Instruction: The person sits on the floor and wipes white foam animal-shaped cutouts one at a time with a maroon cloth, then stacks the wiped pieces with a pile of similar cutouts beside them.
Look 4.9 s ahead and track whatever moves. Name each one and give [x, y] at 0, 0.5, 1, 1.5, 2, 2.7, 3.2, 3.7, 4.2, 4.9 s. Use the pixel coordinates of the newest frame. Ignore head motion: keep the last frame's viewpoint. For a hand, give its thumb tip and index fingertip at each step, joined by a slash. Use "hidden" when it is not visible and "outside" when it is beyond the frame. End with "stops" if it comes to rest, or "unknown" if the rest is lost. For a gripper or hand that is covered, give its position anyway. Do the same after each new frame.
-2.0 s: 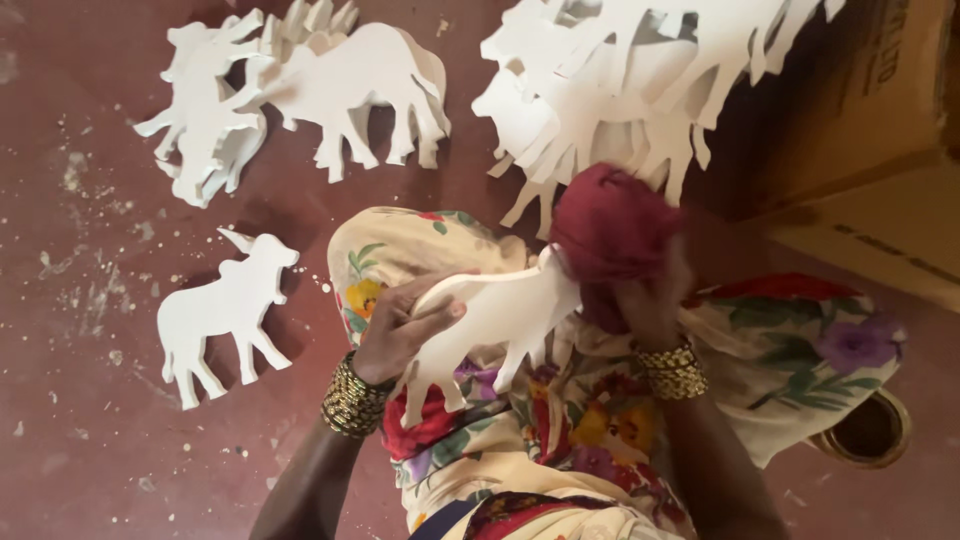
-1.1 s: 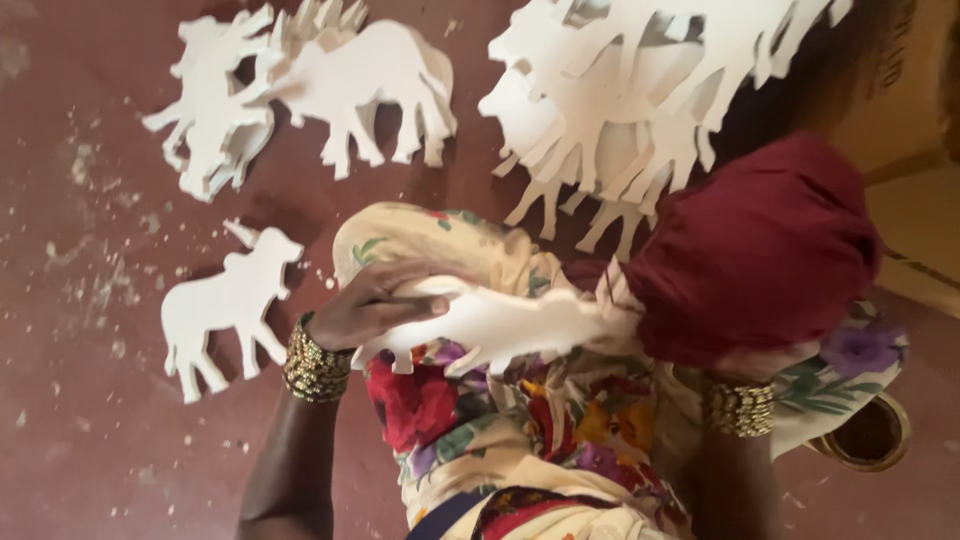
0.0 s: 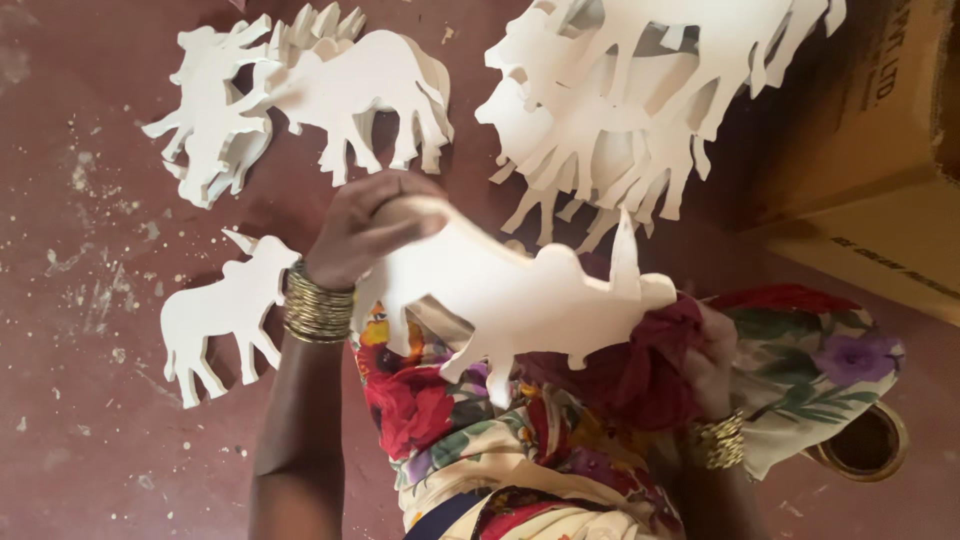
maroon cloth: [648, 360] [603, 338] [657, 345] [678, 383] [535, 253] [602, 238] [574, 259] [571, 351] [539, 341] [582, 313]
white foam bull cutout: [510, 297] [532, 218] [444, 272] [414, 323] [447, 324] [488, 334] [498, 355] [483, 308] [546, 277] [342, 254]
left hand: [430, 225]/[438, 201] [584, 307]/[555, 226] [344, 326]/[360, 310] [361, 328]/[382, 307] [438, 301]/[442, 236] [462, 374]/[475, 299] [489, 383]/[502, 290] [422, 291]/[458, 249] [510, 338]/[496, 256] [225, 340]/[201, 275]
right hand: [673, 341]/[653, 302] [530, 376]/[564, 319] [677, 326]/[682, 302] [746, 372]/[723, 320] [513, 274]/[510, 230] [595, 264]/[604, 223] [589, 305]/[572, 282] [568, 404]/[550, 360] [511, 376]/[509, 335] [536, 368]/[544, 304]

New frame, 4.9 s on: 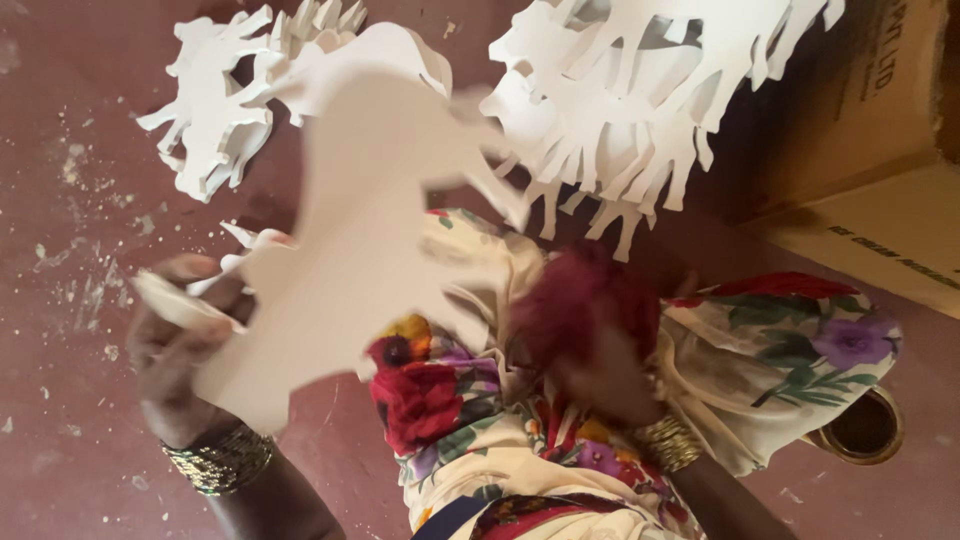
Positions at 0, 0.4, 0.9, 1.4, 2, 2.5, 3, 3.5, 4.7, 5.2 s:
maroon cloth: [585, 307] [487, 366] [555, 330] stops
white foam bull cutout: [357, 240] [510, 202] [576, 238] [607, 179] outside outside outside outside stops
white foam bull cutout: [375, 45] [375, 45] [375, 45] [375, 45] [375, 45] [375, 45] [375, 45] [375, 45] [337, 60] [402, 10]
left hand: [237, 327]/[211, 261] [409, 234]/[408, 184] [489, 223]/[504, 181] [445, 172]/[519, 166] [566, 0]/outside [565, 8]/outside [568, 45]/[590, 29] [515, 105]/[544, 87] [367, 176]/[372, 175] [370, 177]/[393, 156]
right hand: [545, 360]/[552, 296] [581, 369]/[567, 337] [690, 250]/[692, 236] [702, 229]/[690, 240] [824, 20]/[807, 22] [789, 37]/[798, 7] [741, 71]/[787, 44] [679, 96]/[736, 61] [418, 112]/[413, 121] [525, 104]/[510, 119]

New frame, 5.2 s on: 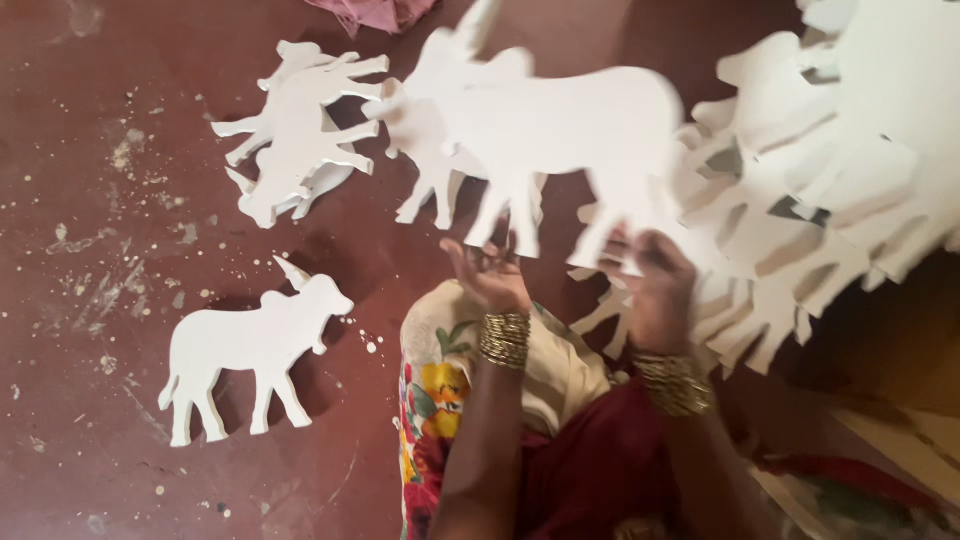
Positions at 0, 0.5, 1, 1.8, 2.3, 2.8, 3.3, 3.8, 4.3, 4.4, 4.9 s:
maroon cloth: [593, 465] [593, 465] [593, 465] [787, 477] [637, 324] [677, 502] [713, 440] [780, 502] [648, 376] [659, 391] [638, 400]
white foam bull cutout: [555, 123] [702, 260] [553, 269] [622, 447] [525, 418] outside outside outside [617, 457] [657, 507] [617, 462]
left hand: [443, 246]/[468, 228] [551, 309]/[542, 269] [454, 292]/[408, 217] [490, 460]/[583, 356] [338, 449]/[467, 402] outside/[700, 419] outside/[717, 449] outside/[810, 516] [609, 432]/[602, 365] [658, 493]/[663, 407] [582, 451]/[593, 372]
right hand: [643, 237]/[620, 244] [809, 367]/[792, 346] [694, 365]/[666, 362] outside/[834, 515] [701, 367]/[724, 320] outside [794, 510]/[808, 458] outside/[909, 507] [660, 430]/[669, 397] [711, 437]/[720, 401] [661, 450]/[680, 378]

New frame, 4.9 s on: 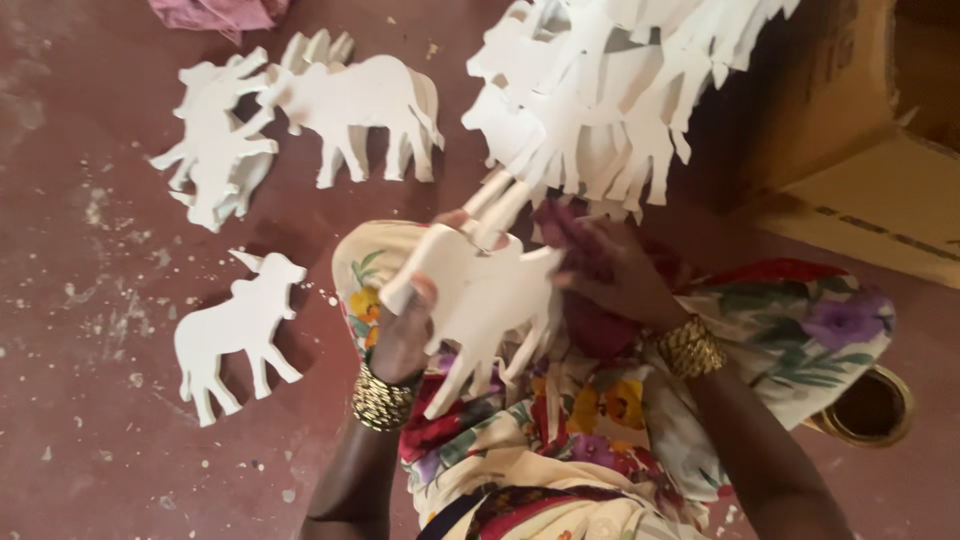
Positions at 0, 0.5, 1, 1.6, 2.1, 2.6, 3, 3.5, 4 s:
maroon cloth: [588, 278] [606, 303] [546, 301] [633, 265] [555, 258] [560, 326] [569, 285] [630, 331] [616, 317]
white foam bull cutout: [483, 293] [420, 252] [431, 251] [486, 296] [469, 261] [390, 214] [434, 222] [683, 166] [564, 175]
left hand: [419, 278]/[457, 232] [195, 273]/[256, 208] [340, 298]/[282, 247] [434, 348]/[500, 254] [434, 274]/[466, 241] [371, 265]/[235, 245] [439, 263]/[355, 217] [390, 226]/[443, 180] [400, 216]/[493, 191]
right hand: [557, 288]/[562, 224] [607, 290]/[594, 268] [540, 343]/[527, 297] [622, 246]/[654, 197] [505, 321]/[523, 273] [541, 373]/[525, 345] [514, 301]/[513, 258] [666, 307]/[647, 281] [649, 264]/[633, 241]

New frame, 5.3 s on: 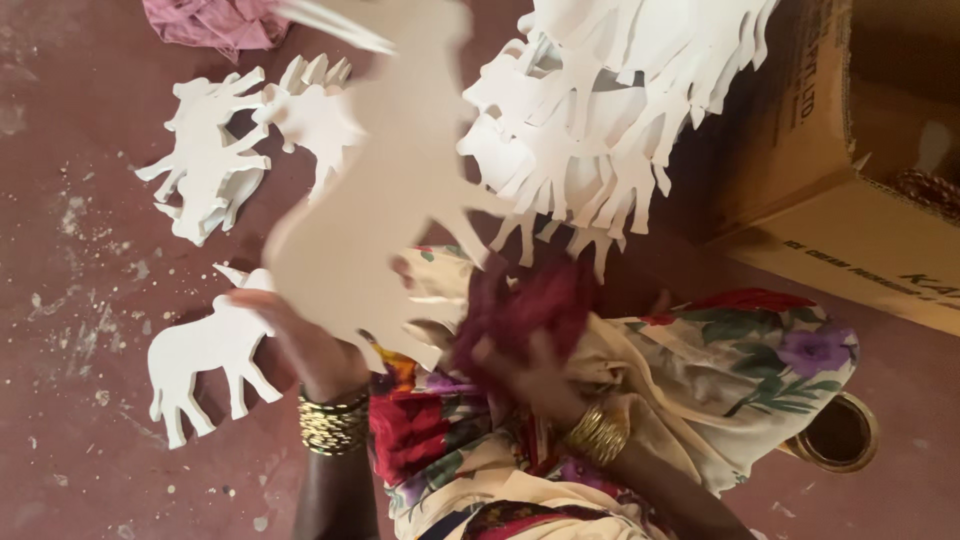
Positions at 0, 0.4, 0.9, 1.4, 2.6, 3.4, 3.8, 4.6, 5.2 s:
maroon cloth: [525, 315] [502, 339] [501, 349] stops
white foam bull cutout: [382, 187] [352, 171] [568, 203] [570, 107] [472, 45] [467, 52] stops
white foam bull cutout: [322, 120] [322, 120] [322, 120] [322, 120] [322, 120] [322, 120] [185, 39] [248, 28] [416, 159]
left hand: [246, 313]/[280, 247] [269, 291]/[339, 220] [609, 306]/[569, 222] [438, 188]/[438, 165] [417, 205]/[438, 184] [422, 236]/[432, 231] [427, 245]/[448, 223] [436, 222]/[460, 203] [382, 226]/[405, 210]
right hand: [486, 352]/[491, 331] [455, 443]/[422, 391] [563, 312]/[579, 264] [538, 210]/[541, 190] [457, 85]/[459, 92] [422, 152]/[427, 156] [385, 152]/[404, 130] [421, 85]/[438, 72] [611, 149]/[603, 137]

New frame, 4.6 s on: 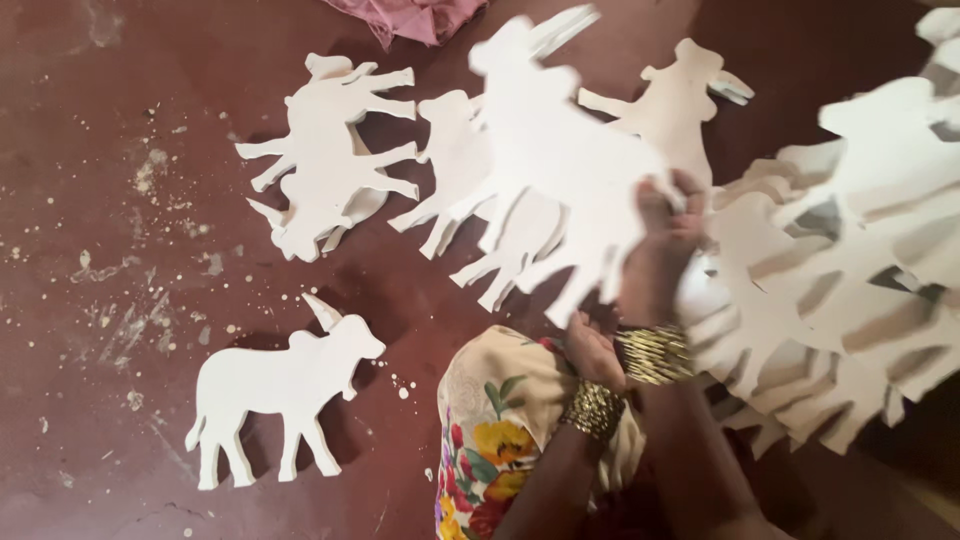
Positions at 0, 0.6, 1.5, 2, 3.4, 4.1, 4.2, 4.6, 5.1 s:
maroon cloth: [635, 533] [635, 533] outside [713, 527] outside outside outside [943, 522] [814, 435]
white foam bull cutout: [578, 158] [821, 465] outside outside outside outside outside outside outside
left hand: [560, 304]/[589, 285] [534, 336]/[568, 324] [370, 538]/[510, 427] outside/[729, 525] [611, 513]/[669, 408] outside/[743, 467] outside/[809, 521] outside outside
right hand: [644, 183]/[666, 170] [959, 432]/[932, 393] outside outside/[766, 530] outside outside outside outside outside/[903, 532]

